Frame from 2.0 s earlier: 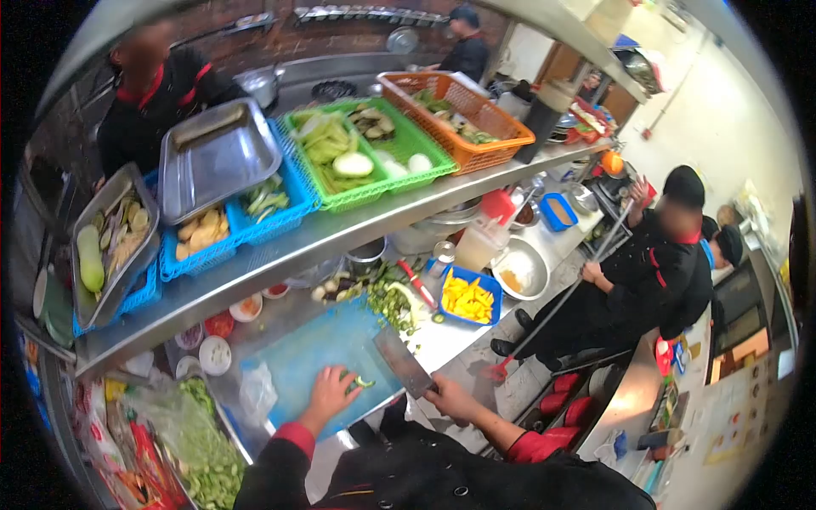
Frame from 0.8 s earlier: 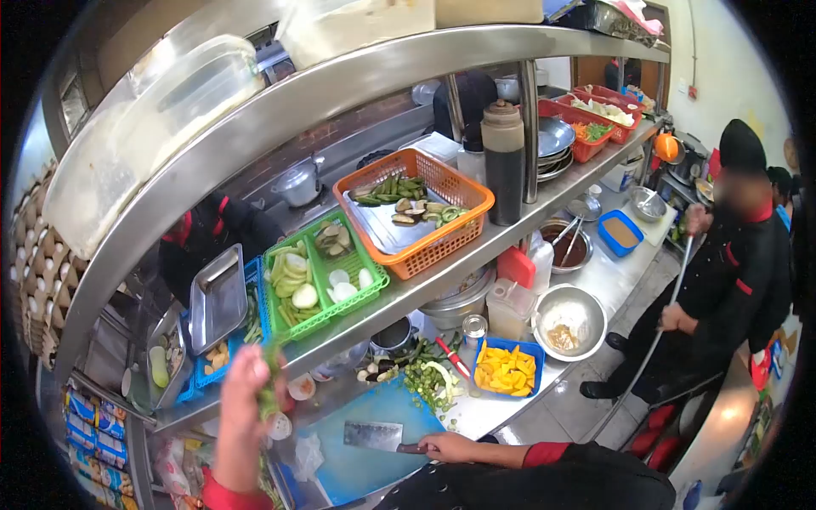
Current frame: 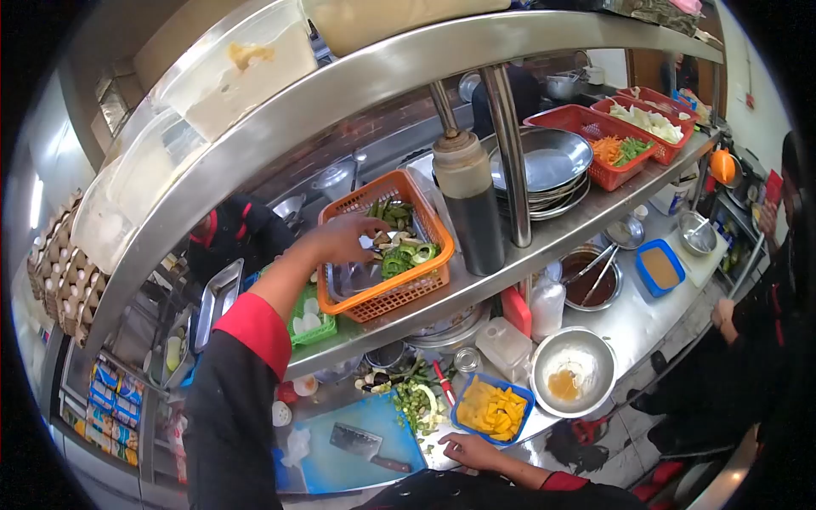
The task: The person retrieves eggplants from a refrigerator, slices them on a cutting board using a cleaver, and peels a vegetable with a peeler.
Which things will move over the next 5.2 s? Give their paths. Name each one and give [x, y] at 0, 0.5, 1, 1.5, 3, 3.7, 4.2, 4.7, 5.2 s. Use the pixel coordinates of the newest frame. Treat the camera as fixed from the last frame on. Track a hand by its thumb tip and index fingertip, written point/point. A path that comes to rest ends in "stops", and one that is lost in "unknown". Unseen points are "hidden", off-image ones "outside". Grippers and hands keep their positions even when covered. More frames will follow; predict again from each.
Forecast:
left hand: [369, 250]/[384, 230] [332, 208]/[337, 187] [271, 435]/[280, 419] outside/[254, 502] outside outside outside [130, 453]/[130, 450] [111, 416]/[109, 417]
right hand: [445, 451]/[441, 441] [448, 444]/[440, 434] [427, 462]/[422, 457] [378, 491]/[360, 486] outside [221, 508]/[224, 508] [176, 489]/[178, 488] [161, 469]/[158, 464] [172, 469]/[177, 466]

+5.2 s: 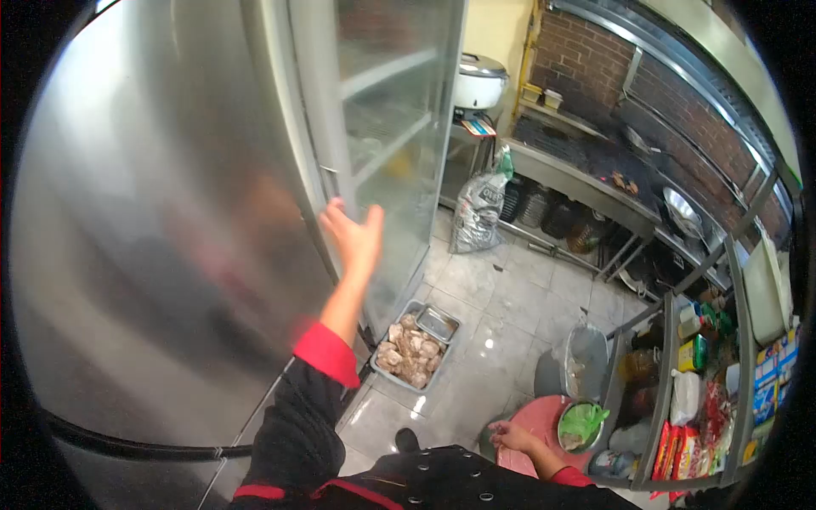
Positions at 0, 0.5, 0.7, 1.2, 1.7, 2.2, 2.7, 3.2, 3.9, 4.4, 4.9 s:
glass refrigerator door: [386, 153] [543, 151] [552, 146] [530, 134] [514, 138] [518, 133] [526, 140] [482, 171] stops
clear plastic bag: hidden hidden hidden [419, 84] [409, 77] [433, 83] [462, 106] [502, 203] [510, 329] [529, 462] [520, 493]
long purple eggplant: hidden hidden hidden hidden hidden hidden hidden hidden hidden [550, 491] outside
left hand: [372, 206]/[337, 196] [420, 247]/[423, 227] [428, 190]/[431, 176] [407, 91]/[410, 87] [394, 77]/[391, 66] [408, 89]/[411, 83] [434, 91]/[428, 89] [502, 196]/[505, 190] [533, 334]/[528, 324] [561, 492]/[560, 489] outside
right hand: [489, 436]/[487, 425] [554, 219]/[583, 222] [588, 200]/[608, 210] [604, 180]/[601, 187] [608, 188]/[602, 193] [604, 183]/[599, 190] [599, 185]/[599, 192] [574, 220]/[581, 208] [536, 345]/[534, 344] [538, 497]/[560, 489] outside

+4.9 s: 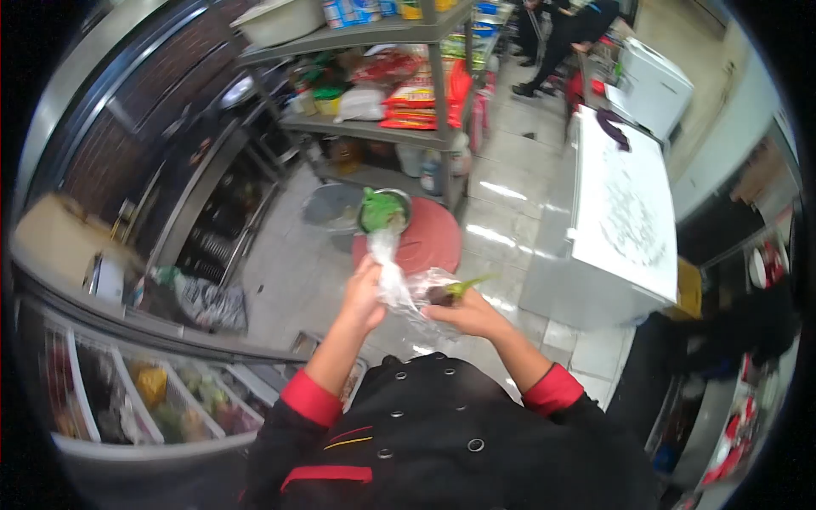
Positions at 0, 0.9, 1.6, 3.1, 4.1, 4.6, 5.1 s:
glass refrigerator door: [134, 331] [134, 331] [134, 331] [172, 384] hidden hidden hidden
clear plastic bag: [405, 288] [351, 307] [329, 203] [329, 203] hidden hidden hidden
long purple eggplant: [446, 293] [411, 294] [395, 293] [525, 334] [535, 184] [558, 140] [577, 107]
left hand: [385, 264]/[389, 251] [338, 302]/[326, 296] [265, 242]/[260, 234] [246, 434]/[227, 425] [525, 167]/[525, 166] [562, 128]/[560, 131] [573, 92]/[574, 97]
right hand: [423, 313]/[422, 300] [419, 274]/[418, 278] [400, 280]/[404, 282] [526, 317]/[530, 322] [525, 183]/[526, 179] [555, 140]/[561, 139] [570, 94]/[564, 92]

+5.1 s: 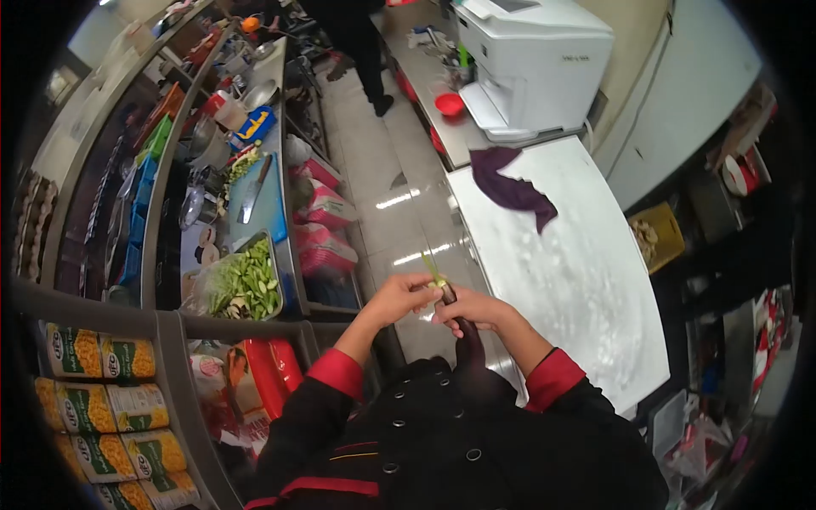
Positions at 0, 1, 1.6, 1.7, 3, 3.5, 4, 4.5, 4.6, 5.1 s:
steel cleaver: [254, 190] [254, 190] [254, 190] [254, 190] [246, 196] [244, 176] [260, 161] [253, 159] [250, 161] [249, 167]
long purple eggplant: [462, 326] [327, 153] [281, 115] [277, 107] [252, 191] [258, 205] [247, 193] [247, 197] stops
left hand: [437, 286]/[442, 280] [302, 134]/[304, 141] [258, 118]/[265, 122] [251, 114]/[260, 116] [259, 184]/[256, 195] [263, 206]/[256, 214] [248, 197]/[242, 197] [250, 184]/[246, 184] stops
right hand: [436, 317]/[422, 292] [312, 139]/[314, 150] [268, 112]/[268, 123] [264, 109]/[267, 118] [263, 169]/[257, 176] [249, 158]/[253, 158] [269, 146]/[271, 147] [264, 143]/[266, 143] [263, 144]/[264, 143] [260, 146]/[259, 148]

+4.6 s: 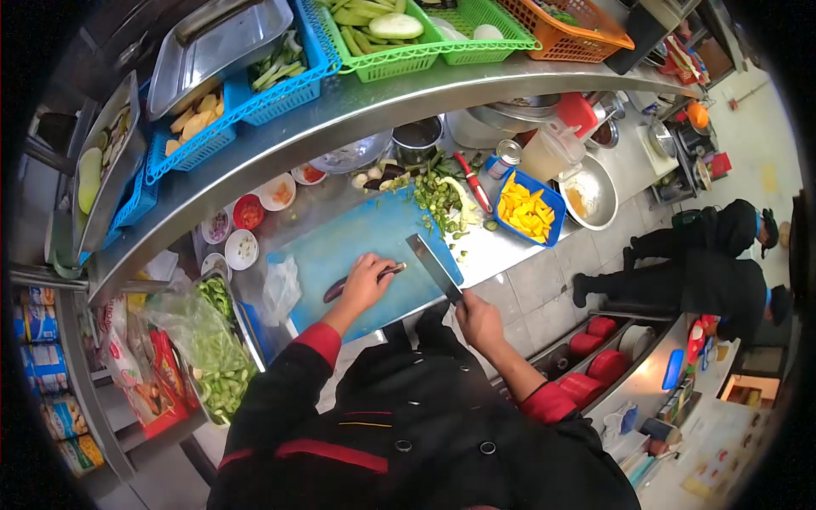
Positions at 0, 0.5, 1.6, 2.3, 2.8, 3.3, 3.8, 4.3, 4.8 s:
steel cleaver: [435, 268] [416, 279] [420, 264] [437, 281] [430, 297] [410, 290] [394, 284] [395, 264] [376, 272]
long purple eggplant: [362, 280] [357, 282] [357, 288] [366, 283] [374, 281] [372, 282] [370, 281] [352, 291] [348, 291]
left hand: [391, 273]/[391, 262] [390, 274]/[392, 264] [390, 282]/[394, 270] [367, 284]/[373, 279] [363, 286]/[376, 274] [365, 284]/[375, 273] [349, 294]/[354, 279] [377, 285]/[379, 278] [376, 287]/[380, 279]
right hand: [461, 301]/[465, 298] [451, 307]/[450, 301] [448, 284]/[450, 274] [456, 308]/[461, 286] [445, 321]/[451, 291] [424, 316]/[432, 285] [412, 300]/[420, 273] [431, 284]/[424, 270] [423, 286]/[416, 278]

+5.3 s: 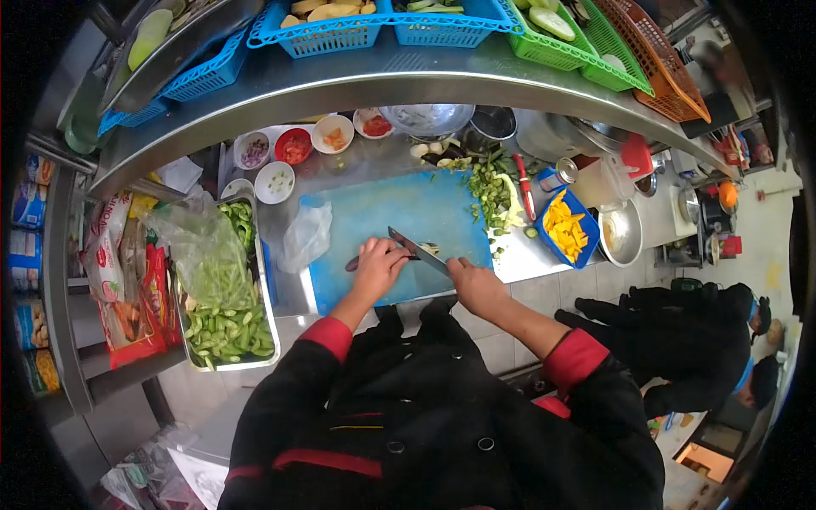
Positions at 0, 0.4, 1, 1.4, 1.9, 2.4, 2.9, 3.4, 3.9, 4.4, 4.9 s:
steel cleaver: [420, 251] [414, 250] [401, 260] [403, 270] [471, 246] [455, 259] [483, 272] [487, 295] [438, 295] [446, 297] [479, 206]
long purple eggplant: [377, 259] [373, 260] [364, 262] [365, 266] [369, 267] [354, 267] [336, 269] [336, 269] [336, 269] [336, 269] [363, 258]
single eggplant slice: hidden hidden [398, 245] [398, 245] [398, 245] [398, 245] [399, 244] [392, 235] [381, 238] hidden hidden
left hand: [404, 257]/[405, 250] [395, 257]/[394, 251] [387, 262]/[386, 256] [385, 268]/[384, 262] [368, 275]/[369, 257] [357, 271]/[350, 255] [389, 259]/[396, 235] [398, 244]/[402, 224] [395, 239]/[393, 233] [406, 245]/[401, 229] [374, 251]/[365, 242]
right hand: [458, 274]/[453, 265] [454, 275]/[448, 266] [444, 285]/[436, 271] [448, 300]/[439, 285] [488, 285]/[491, 273] [481, 300]/[483, 283] [497, 307]/[500, 299] [499, 326]/[501, 319] [461, 320]/[461, 313] [472, 319]/[471, 311] [496, 228]/[496, 215]

